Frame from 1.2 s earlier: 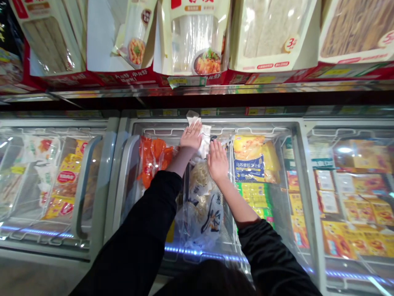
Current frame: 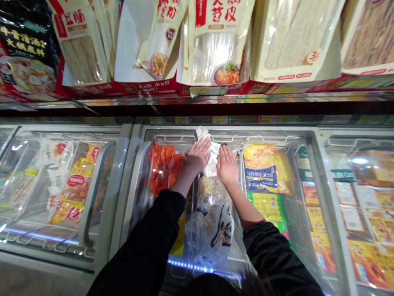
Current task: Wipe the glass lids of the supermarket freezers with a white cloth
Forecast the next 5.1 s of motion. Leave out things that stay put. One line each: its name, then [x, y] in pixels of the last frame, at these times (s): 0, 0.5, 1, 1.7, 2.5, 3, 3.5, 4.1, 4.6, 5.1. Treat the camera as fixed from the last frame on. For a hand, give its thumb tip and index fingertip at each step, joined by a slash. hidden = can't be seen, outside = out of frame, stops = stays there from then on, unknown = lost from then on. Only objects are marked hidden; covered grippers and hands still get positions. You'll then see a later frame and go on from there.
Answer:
white cloth: [208, 152] [202, 157] [202, 155] [205, 187] [207, 215] [206, 236] [210, 248] [209, 255] [202, 258] [199, 272]
left hand: [209, 153]/[211, 140] [201, 157]/[199, 145] [202, 154]/[198, 141] [207, 188]/[204, 172] [208, 218]/[215, 202] [210, 233]/[215, 213] [213, 247]/[213, 223] [209, 260]/[210, 237] [200, 262]/[200, 239] [200, 280]/[205, 257]
right hand: [219, 159]/[219, 147] [220, 159]/[219, 147] [220, 159]/[219, 148] [220, 176]/[224, 163] [217, 202]/[217, 186] [219, 224]/[217, 205] [219, 244]/[218, 223] [217, 258]/[219, 236] [216, 275]/[217, 251] [215, 290]/[216, 262]

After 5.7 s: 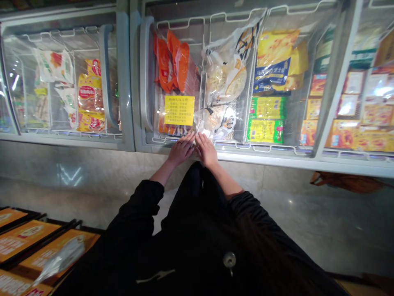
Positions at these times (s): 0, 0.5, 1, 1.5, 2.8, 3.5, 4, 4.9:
white cloth: [198, 138] [203, 149] [209, 141] [209, 142] [210, 120] [203, 112] [197, 117] [197, 96]
left hand: [192, 148]/[195, 136] [175, 137]/[175, 125] [175, 137]/[176, 126] [176, 137]/[178, 124] [176, 137]/[178, 120] [176, 137]/[177, 121] [174, 139]/[174, 121] [174, 134]/[179, 121]
right hand: [198, 148]/[195, 136] [197, 149]/[202, 138] [203, 140]/[212, 130] [204, 143]/[210, 131] [202, 121]/[207, 108] [196, 112]/[201, 99] [190, 123]/[185, 109] [191, 101]/[192, 87]

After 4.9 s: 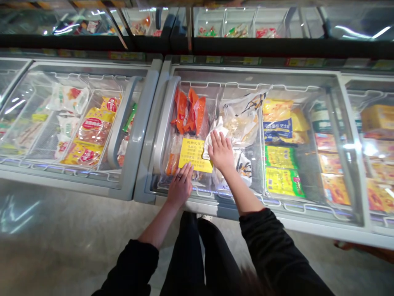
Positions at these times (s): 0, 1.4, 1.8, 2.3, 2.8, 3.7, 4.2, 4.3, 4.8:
white cloth: [217, 141] [217, 131] [225, 132] [217, 132] [220, 112] [213, 111] [211, 84] [208, 90] [215, 80]
left hand: [189, 181]/[196, 166] [198, 134]/[202, 121] [198, 135]/[201, 123] [198, 134]/[202, 123] [199, 109]/[202, 98] [198, 109]/[203, 97] [200, 112]/[204, 98] [200, 112]/[203, 97] [200, 111]/[202, 93]
right hand: [211, 146]/[212, 133] [209, 134]/[211, 122] [218, 137]/[221, 123] [211, 139]/[210, 125] [214, 117]/[214, 105] [209, 118]/[206, 105] [205, 88]/[206, 79] [203, 94]/[202, 84] [210, 81]/[211, 73]

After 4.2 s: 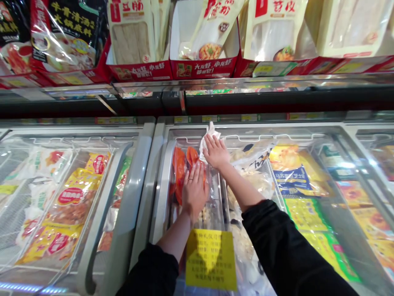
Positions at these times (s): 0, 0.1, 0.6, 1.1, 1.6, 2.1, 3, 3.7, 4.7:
white cloth: [211, 144] [208, 151] [214, 138] [213, 166] [196, 143] [207, 134] [188, 137] [189, 142] [198, 168]
left hand: [204, 181]/[206, 165] [203, 181]/[205, 164] [203, 182]/[204, 163] [202, 180]/[203, 164] [202, 181]/[203, 163] [201, 181]/[202, 165] [186, 171]/[183, 155] stops
right hand: [204, 149]/[204, 137] [203, 157]/[200, 145] [208, 141]/[208, 130] [212, 174]/[203, 162] [194, 149]/[189, 139] [201, 135]/[203, 125] [185, 143]/[182, 133] [188, 148]/[182, 139] [192, 180]/[190, 166]

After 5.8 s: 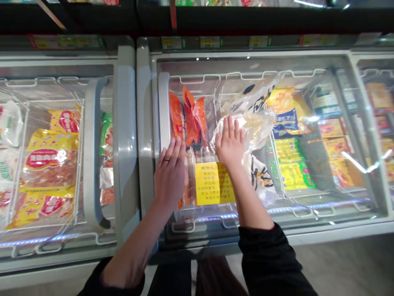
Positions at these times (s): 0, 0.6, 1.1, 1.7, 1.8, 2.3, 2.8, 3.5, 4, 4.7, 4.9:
white cloth: [228, 135] [240, 169] [216, 201] [200, 218] [212, 216] [188, 209] [169, 237] [161, 142] [163, 125] [161, 100] [159, 88]
left hand: [182, 161]/[189, 138] [186, 162]/[190, 142] [188, 189]/[192, 169] [186, 214]/[195, 194] [183, 212]/[191, 193] [179, 218]/[178, 198] [171, 248]/[157, 236] [149, 140]/[151, 121] [152, 117]/[150, 98] stops
right hand: [218, 135]/[224, 117] [228, 167]/[231, 148] [208, 208]/[201, 188] [199, 231]/[189, 215] [209, 229]/[200, 212] [184, 231]/[175, 214] [175, 242]/[168, 229] [165, 150]/[163, 123] [160, 135]/[159, 108] [159, 102]/[168, 87] [159, 91]/[168, 77]

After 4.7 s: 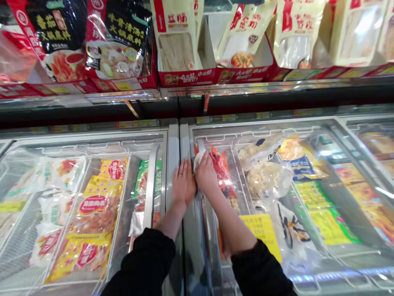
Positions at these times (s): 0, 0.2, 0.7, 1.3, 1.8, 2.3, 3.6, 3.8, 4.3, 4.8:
white cloth: [200, 160] [198, 151] [203, 140] [200, 154] [205, 164] [191, 149] [201, 222] [200, 223] [191, 163] [194, 189]
left hand: [193, 174]/[193, 158] [194, 173]/[193, 158] [193, 176]/[192, 157] [192, 175]/[192, 161] [186, 174]/[188, 162] [176, 184]/[175, 166] [185, 205]/[185, 185] [187, 224]/[189, 204] [186, 200]/[191, 184] [186, 196]/[191, 180]
right hand: [199, 163]/[204, 151] [199, 154]/[204, 143] [207, 135]/[206, 127] [193, 155]/[190, 151] [196, 169]/[189, 165] [183, 151]/[181, 140] [201, 238]/[189, 220] [201, 238]/[190, 224] [198, 167]/[190, 155] [195, 190]/[191, 182]

